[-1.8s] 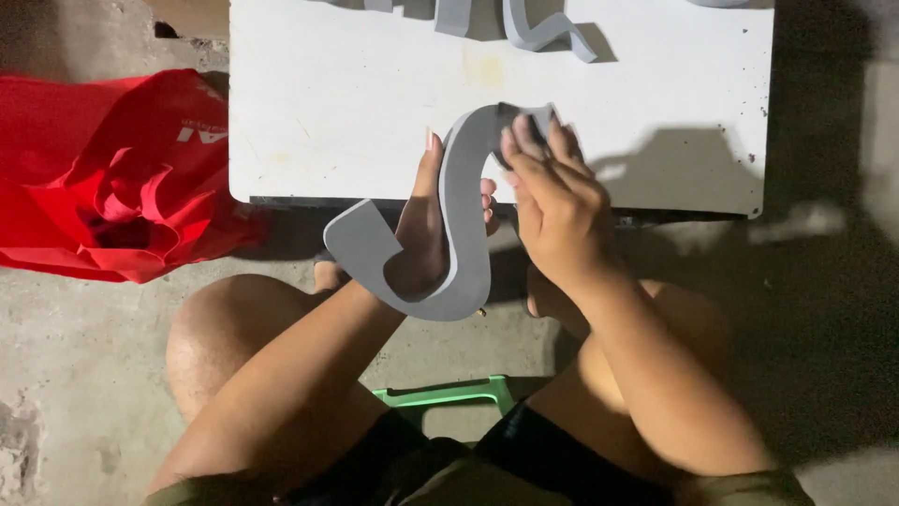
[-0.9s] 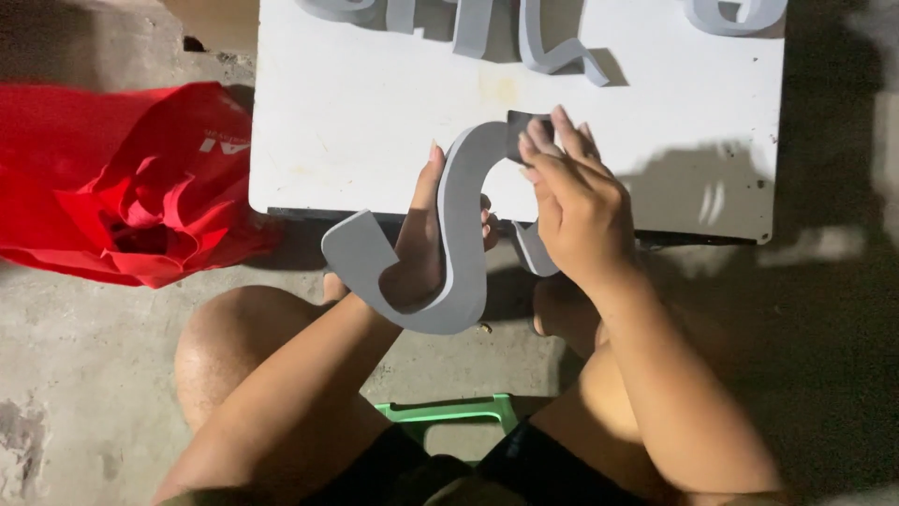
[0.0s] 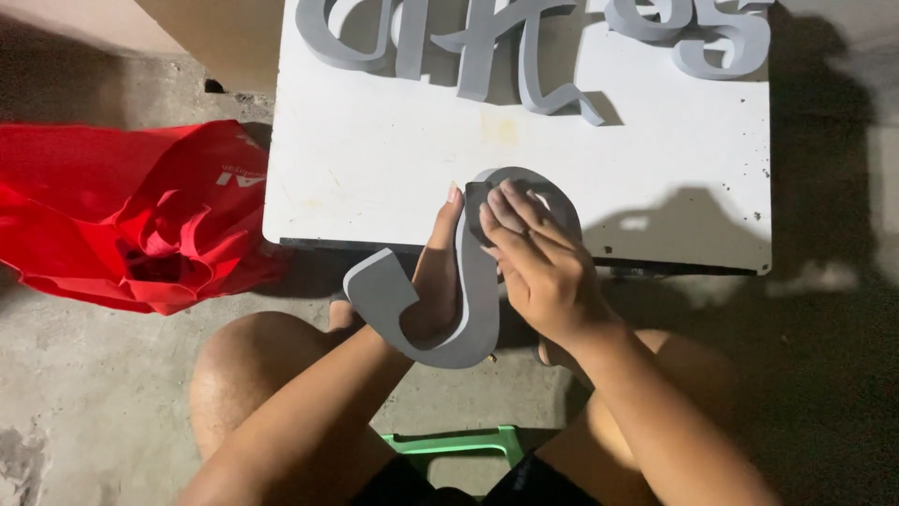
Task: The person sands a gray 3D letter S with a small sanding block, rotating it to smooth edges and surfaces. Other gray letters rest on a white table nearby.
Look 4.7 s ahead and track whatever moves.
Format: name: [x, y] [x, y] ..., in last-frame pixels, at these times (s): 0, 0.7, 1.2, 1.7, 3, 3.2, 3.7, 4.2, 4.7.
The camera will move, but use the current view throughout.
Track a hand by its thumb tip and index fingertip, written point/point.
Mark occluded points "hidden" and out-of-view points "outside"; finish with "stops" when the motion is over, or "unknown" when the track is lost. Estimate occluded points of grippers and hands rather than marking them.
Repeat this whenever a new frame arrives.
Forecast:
large gray 3D letter S: [478, 270] [476, 260] [481, 267] [469, 277] [449, 278] [460, 266] [458, 281] [468, 280] [469, 273]
small dark gray sandpaper piece: [487, 205] [547, 172] [517, 188] [473, 211] [436, 224] [491, 173] [453, 218] [460, 219] [495, 188]
left hand: [463, 162]/[514, 185] [457, 186]/[495, 214] [469, 197]/[502, 230] [450, 180]/[489, 225] [443, 178]/[483, 202] [440, 187]/[476, 222] [452, 185]/[488, 204] [442, 201]/[474, 219] [450, 195]/[488, 221]
right hand: [488, 241]/[481, 216] [548, 203]/[549, 179] [516, 226]/[510, 196] [475, 253]/[463, 223] [448, 258]/[437, 229] [493, 208]/[488, 177] [460, 259]/[448, 230] [475, 254]/[463, 226] [497, 222]/[492, 194]

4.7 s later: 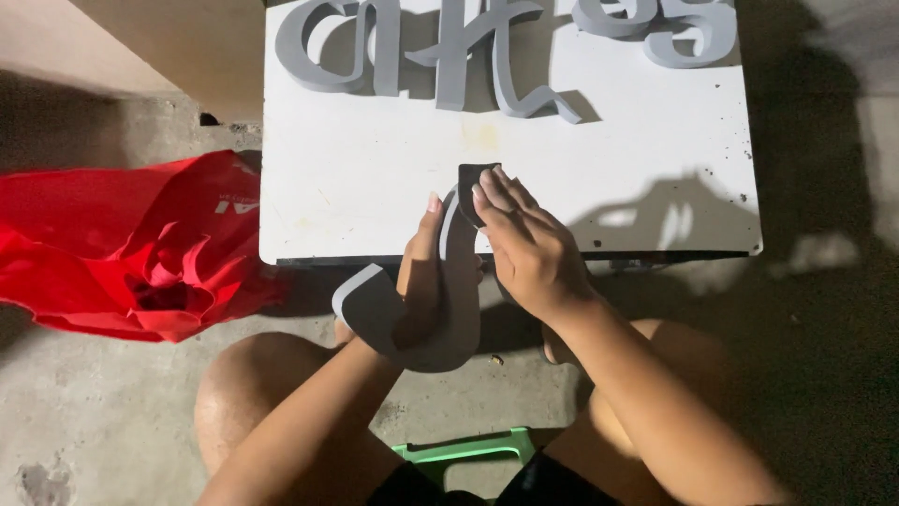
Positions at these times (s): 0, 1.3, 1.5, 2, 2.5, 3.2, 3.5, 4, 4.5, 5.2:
large gray 3D letter S: [459, 274] [448, 284] [453, 278] [441, 266] [494, 292] [475, 297] [478, 273] [465, 283] [464, 287] [470, 293]
small dark gray sandpaper piece: [478, 190] [437, 238] [455, 210] [535, 172] [549, 187] [563, 160] [524, 167] [475, 185] [437, 207] [444, 221]
left hand: [434, 200]/[475, 223] [446, 195]/[481, 233] [436, 205]/[471, 245] [422, 189]/[478, 219] [429, 208]/[522, 230] [483, 234]/[488, 253] [427, 205]/[454, 213] [405, 218]/[446, 232] [406, 222]/[445, 208] [421, 215]/[454, 226]
right hand: [482, 222]/[474, 196] [455, 272]/[442, 248] [480, 239]/[464, 223] [565, 178]/[549, 201] [591, 215]/[569, 186] [588, 163]/[570, 177] [541, 194]/[529, 171] [477, 217]/[465, 195] [458, 231]/[438, 216] [453, 255]/[445, 229]

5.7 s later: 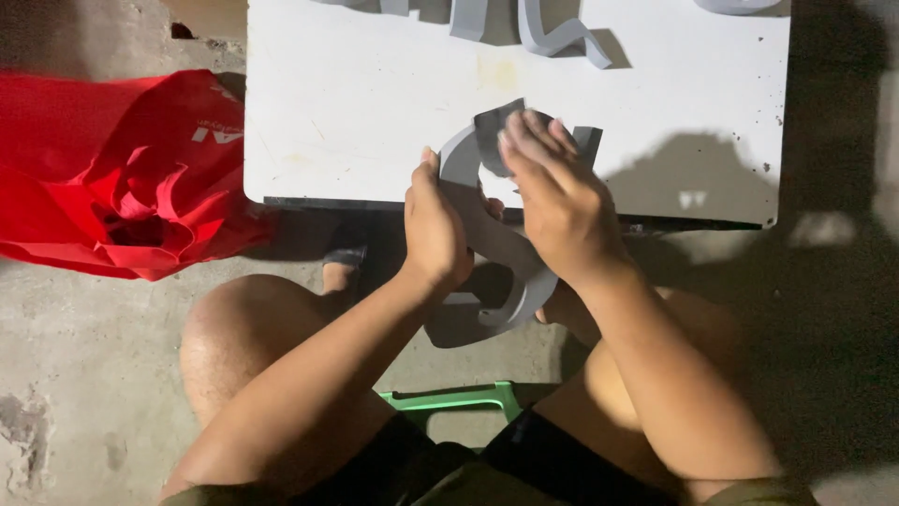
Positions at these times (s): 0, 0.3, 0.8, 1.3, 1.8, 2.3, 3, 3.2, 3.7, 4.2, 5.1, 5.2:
large gray 3D letter S: [492, 239] [490, 252] [496, 241] [494, 244] [482, 235] [486, 239] [490, 234] [484, 233] [484, 236] [468, 231] [449, 219] [435, 209]
small dark gray sandpaper piece: [500, 132] [465, 160] [485, 146] [536, 125] [471, 151] [459, 160] [557, 107] [560, 107] [560, 101] [532, 120] [510, 121] [517, 138]
left hand: [431, 149]/[476, 171] [445, 165]/[495, 186] [456, 152]/[497, 169] [443, 159]/[492, 179] [429, 161]/[442, 157] [430, 157]/[467, 170] [425, 144]/[471, 168] [423, 140]/[471, 177] [419, 146]/[471, 170] [400, 136]/[439, 156] [374, 122]/[416, 148] [356, 108]/[399, 130]
right hand: [509, 169]/[501, 142] [485, 194]/[465, 170] [500, 179]/[485, 154] [539, 160]/[529, 129] [482, 188]/[459, 162] [487, 189]/[462, 163] [580, 140]/[564, 115] [596, 142]/[566, 117] [584, 136]/[565, 112] [555, 150]/[539, 131] [539, 145]/[519, 130] [549, 159]/[524, 142]

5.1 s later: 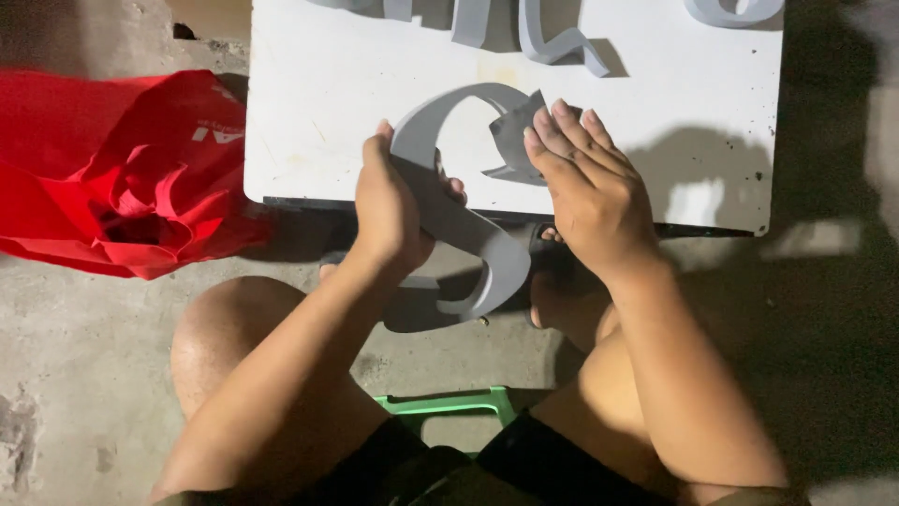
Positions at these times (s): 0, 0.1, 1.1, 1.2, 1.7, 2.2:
large gray 3D letter S: [457, 224] [443, 213] [466, 232] [449, 217] [456, 240] [474, 245]
small dark gray sandpaper piece: [520, 129] [526, 146] [530, 115] [520, 120] [674, 104] [626, 134]
left hand: [386, 126]/[426, 153] [369, 112]/[409, 135] [403, 131]/[436, 164] [378, 116]/[416, 142] [407, 122]/[444, 168] [457, 136]/[479, 183]
right hand: [547, 153]/[528, 138] [557, 167]/[532, 150] [554, 141]/[534, 123] [544, 145]/[524, 131] [704, 118]/[683, 138] [655, 136]/[639, 148]

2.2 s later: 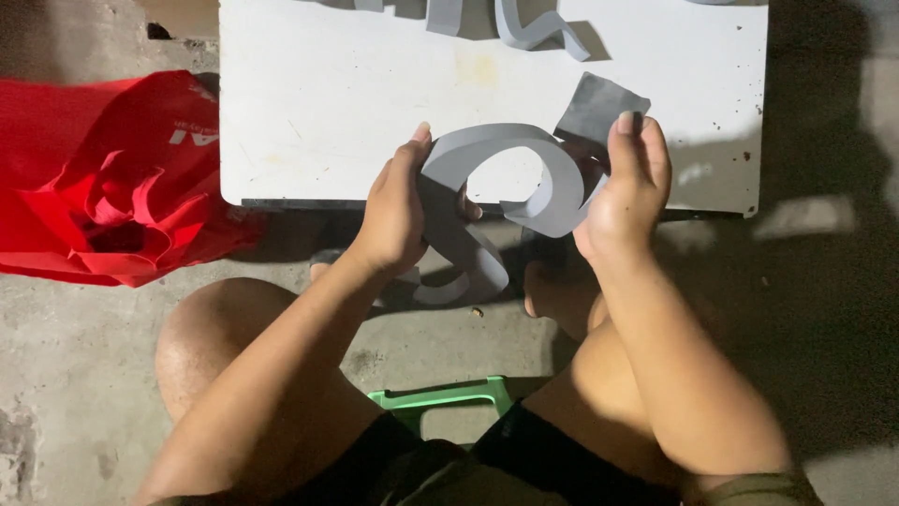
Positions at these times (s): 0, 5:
large gray 3D letter S: [452, 236] [422, 204]
small dark gray sandpaper piece: [601, 115] [530, 134]
left hand: [426, 124]/[453, 172] [417, 80]/[417, 131]
right hand: [631, 116]/[615, 129] outside

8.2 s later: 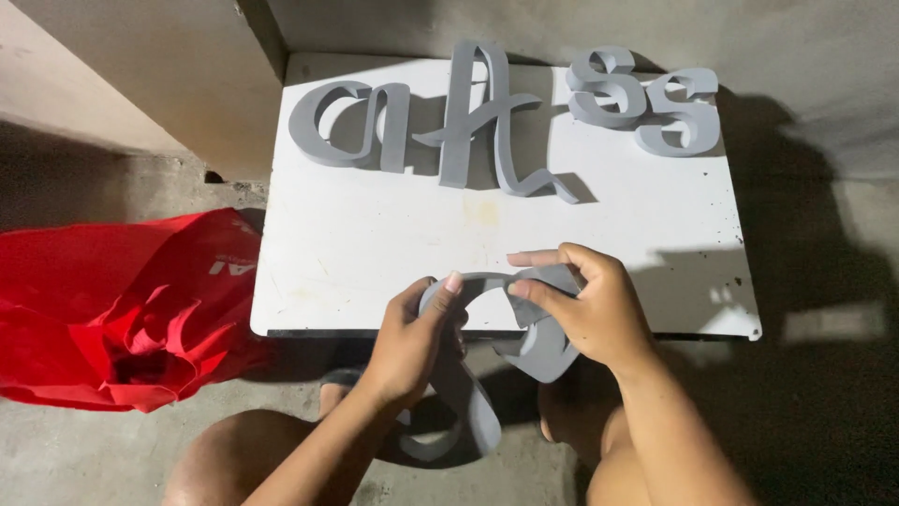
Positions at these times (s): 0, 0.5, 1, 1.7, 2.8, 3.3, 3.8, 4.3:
large gray 3D letter S: [452, 375] [445, 369] [451, 351] [489, 349] [492, 377] [476, 368] [478, 372] [489, 369]
small dark gray sandpaper piece: [542, 294] [560, 300] [630, 253] [573, 268] [520, 258] [472, 269] [475, 275] [492, 261]
left hand: [463, 275]/[465, 313] [445, 263]/[453, 300] [404, 251]/[417, 287] [399, 268]/[451, 276] [435, 285]/[461, 330] [427, 283]/[458, 328] [441, 279]/[460, 323] [440, 277]/[467, 324]
right hand: [504, 282]/[547, 295] [539, 287]/[592, 308] [628, 244]/[650, 241] [573, 260]/[573, 250] [522, 287]/[518, 270] [477, 306]/[465, 292] [490, 301]/[475, 282] [516, 287]/[499, 260]

